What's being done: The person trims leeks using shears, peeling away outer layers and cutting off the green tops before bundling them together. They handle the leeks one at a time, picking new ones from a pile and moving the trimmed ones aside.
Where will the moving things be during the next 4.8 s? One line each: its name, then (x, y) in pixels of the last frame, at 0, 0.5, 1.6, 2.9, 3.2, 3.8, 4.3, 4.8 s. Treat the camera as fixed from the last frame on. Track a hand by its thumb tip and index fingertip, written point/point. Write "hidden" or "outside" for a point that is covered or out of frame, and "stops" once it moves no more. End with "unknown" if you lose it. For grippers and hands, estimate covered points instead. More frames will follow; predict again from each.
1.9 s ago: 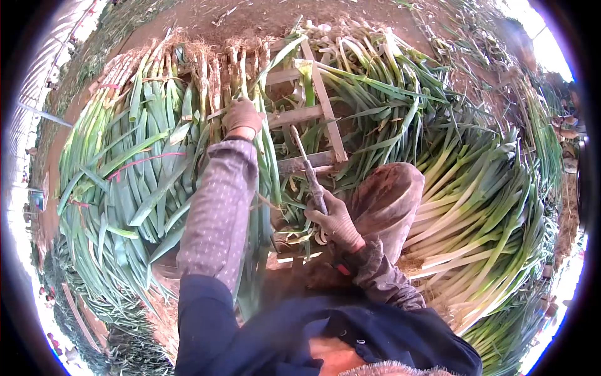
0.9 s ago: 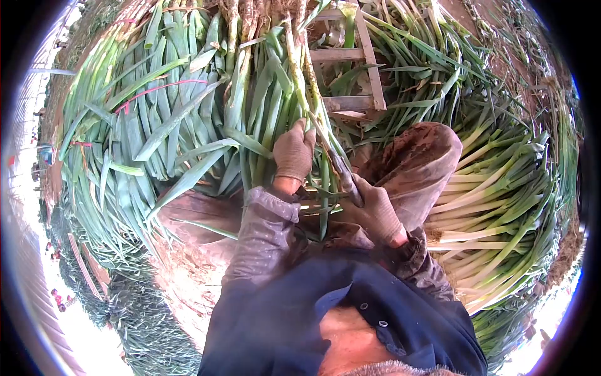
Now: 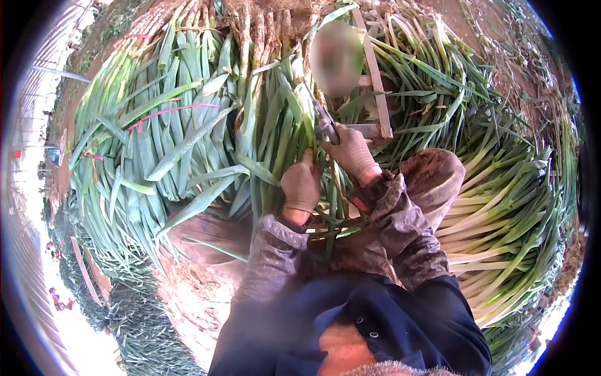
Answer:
metal trimming tool with long thin tip: (323, 118) (319, 81) (351, 158) (360, 134) (341, 149) (351, 129) (340, 141) (339, 144)
pair of slender leeks: (312, 132) (313, 132) (324, 140) (365, 145) stops
thick leek with green leaves: hidden hidden (295, 137) (295, 137) (318, 115) stops
left hand: (315, 163)/(310, 154) (317, 166)/(313, 156) (330, 159)/(319, 155) (373, 196)/(368, 190) (317, 143)/(317, 140) (322, 130)/(317, 124) (322, 127)/(314, 123) (327, 127)/(315, 126)
right hand: (328, 144)/(334, 136) (320, 101)/(327, 100) (356, 185)/(357, 171) (360, 160)/(367, 147) (349, 171)/(356, 165) (354, 153)/(361, 149) (344, 166)/(352, 162) (337, 170)/(348, 166)

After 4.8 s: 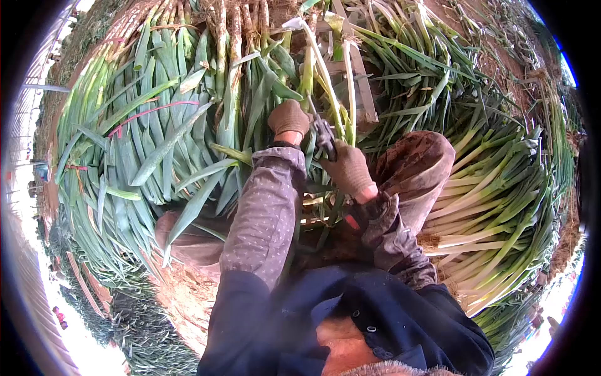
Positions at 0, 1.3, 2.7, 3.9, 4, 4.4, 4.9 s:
metal trimming tool with long thin tip: (323, 132) (329, 72) (337, 126) (328, 43) (332, 43) (353, 47) (310, 95)
pair of slender leeks: (346, 130) (343, 116) (334, 113) (334, 113) (334, 113) (356, 112) (309, 83)
thick leek with green leaves: (304, 105) (317, 102) (312, 108) (310, 94) (312, 94) (342, 101) (301, 90)
left hand: (310, 115)/(297, 115) (346, 142)/(332, 133) (308, 122)/(298, 119) (310, 122)/(301, 116) (311, 123)/(303, 114) (348, 140)/(341, 127) (273, 71)/(246, 61)
right hand: (323, 159)/(334, 153) (332, 98)/(340, 94) (341, 156)/(351, 149) (325, 57)/(337, 56) (328, 51)/(338, 52) (349, 67)/(355, 68) (319, 125)/(324, 118)

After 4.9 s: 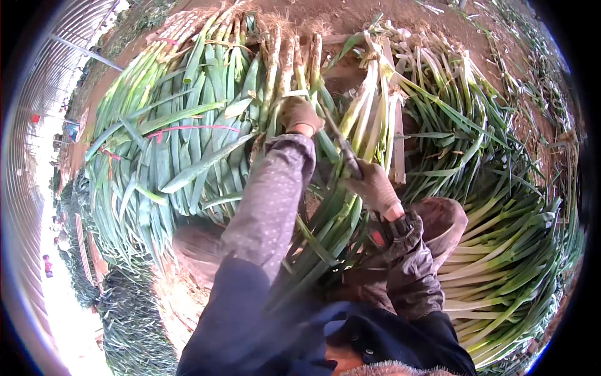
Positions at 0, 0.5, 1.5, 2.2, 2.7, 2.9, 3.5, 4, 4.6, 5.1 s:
metal trimming tool with long thin tip: (346, 150) (346, 209) (324, 157) (336, 147) (354, 187) (340, 190) (369, 206) (342, 214) (338, 196) (331, 159)
leek with loose pale sheath: (302, 108) (306, 166) (305, 161) (312, 164) (346, 190) (345, 168) stops
leek with green leaves: (315, 103) (317, 154) (317, 147) (323, 140) (316, 153) (316, 153) (327, 177) (318, 182) (317, 179) (318, 171)
left hand: (316, 114)/(292, 99) (309, 197)/(299, 169) (309, 198)/(297, 169) (318, 205)/(315, 179) (344, 232)/(341, 213) (320, 192)/(305, 176) (324, 213)/(318, 194) (319, 195)/(307, 192) (315, 193)/(307, 188) (314, 193)/(307, 192)
right hand: (348, 182)/(355, 175) (349, 244)/(356, 223) (325, 180)/(336, 174) (339, 175)/(346, 167) (357, 215)/(365, 204) (343, 220)/(351, 211) (362, 215)/(369, 213) (343, 246)/(350, 235) (343, 221)/(353, 212) (337, 181)/(347, 176)

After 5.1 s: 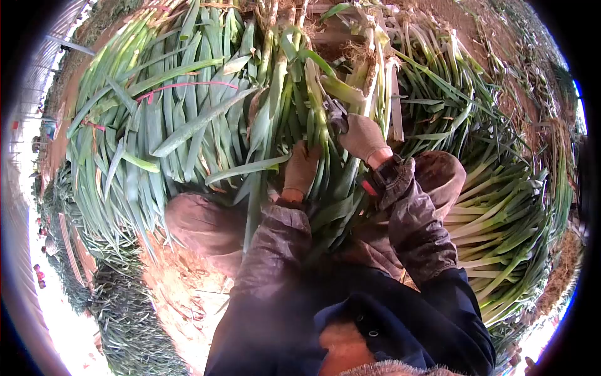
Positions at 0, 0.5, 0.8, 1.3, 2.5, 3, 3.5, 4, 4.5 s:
metal trimming tool with long thin tip: (335, 113) (323, 80) (330, 76) (347, 99) (342, 157) (322, 100) (312, 74) (360, 169) (340, 122)
leek with green leaves: (320, 127) (320, 128) (335, 131) (338, 129) (338, 129) (338, 129) (338, 129) (338, 129) hidden
thick leek with white stalk: (272, 103) (272, 103) (272, 103) (282, 87) (312, 126) (310, 121) (312, 123) (327, 147) (352, 147)
slender leek with green leaves: hidden hidden hidden (279, 70) (279, 70) (279, 70) (279, 70) (279, 70) (302, 84)
left hand: (319, 148)/(310, 148) (325, 150)/(318, 145) (343, 161)/(333, 146) (304, 111)/(296, 93) (320, 143)/(309, 133) (319, 144)/(315, 135) (319, 155)/(311, 142) (334, 170)/(321, 154) (303, 114)/(294, 101)
right hand: (343, 134)/(351, 130) (320, 93)/(336, 94) (326, 87)/(340, 89) (352, 127)/(354, 122) (350, 183)/(356, 174) (327, 120)/(335, 114) (313, 90)/(324, 89) (367, 197)/(371, 184) (337, 147)/(349, 141)

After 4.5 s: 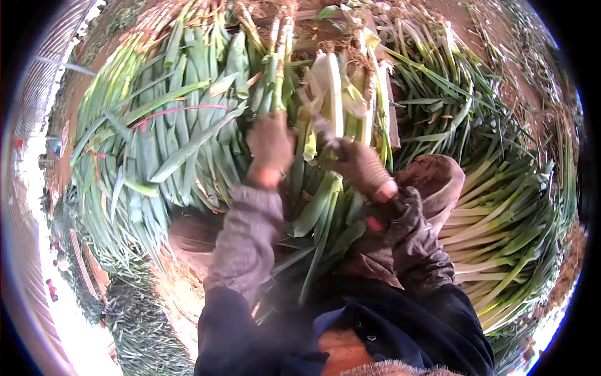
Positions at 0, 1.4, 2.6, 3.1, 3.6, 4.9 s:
metal trimming tool with long thin tip: (328, 136) (314, 122) (341, 102) (321, 130) (329, 156) (311, 120)
slender leek with green leaves: (277, 108) (277, 139) (329, 152) (301, 144) stops
leek with short green top: (262, 89) (262, 89) (262, 89) (260, 80) (280, 113) (283, 151)
left hand: (291, 131)/(281, 118) (297, 155)/(278, 146) (340, 169)/(330, 159) (263, 85)/(261, 85) (294, 125)/(278, 117) (301, 160)/(302, 157)
right hand: (326, 163)/(339, 155) (307, 144)/(327, 141) (335, 126)/(349, 125) (317, 157)/(335, 155) (328, 191)/(347, 183) (305, 146)/(325, 139)

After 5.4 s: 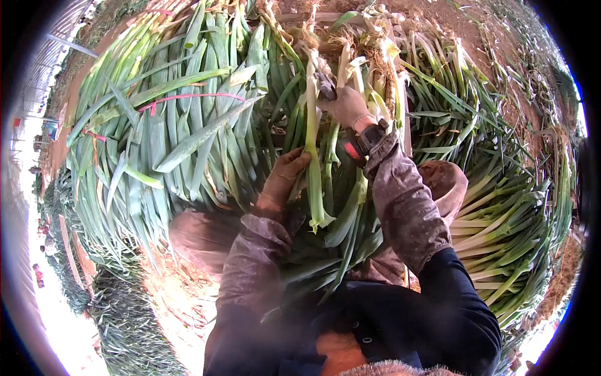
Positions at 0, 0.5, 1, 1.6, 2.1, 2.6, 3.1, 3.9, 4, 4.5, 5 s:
metal trimming tool with long thin tip: (326, 86) (348, 114) (343, 131) (348, 151) (335, 150) (330, 183) (350, 175) (338, 105) (337, 97) (330, 66) (344, 79)
leek with short green top: (311, 149) (323, 157) stops
thin leek with green leaves: (310, 80) (310, 80) (310, 80) (305, 122) (303, 147) (303, 148) (309, 144) (314, 139) (315, 137) (315, 131) (314, 128)
left hand: (309, 154)/(316, 151) (329, 168)/(328, 157) (302, 116)/(288, 107) (311, 143)/(302, 131) (311, 169)/(304, 160) (315, 166)/(298, 154) (327, 172)/(309, 149) (329, 170)/(315, 147) (330, 171)/(317, 146) (333, 172)/(322, 144) (331, 144)/(314, 131)
right hand: (315, 106)/(335, 105) (339, 136)/(360, 135) (338, 157)/(353, 152) (344, 184)/(359, 176) (331, 177)/(349, 168) (331, 217)/(347, 202) (345, 209)/(361, 196) (330, 127)/(353, 126) (328, 118)/(352, 117) (321, 83)/(342, 83) (341, 96)/(354, 96)

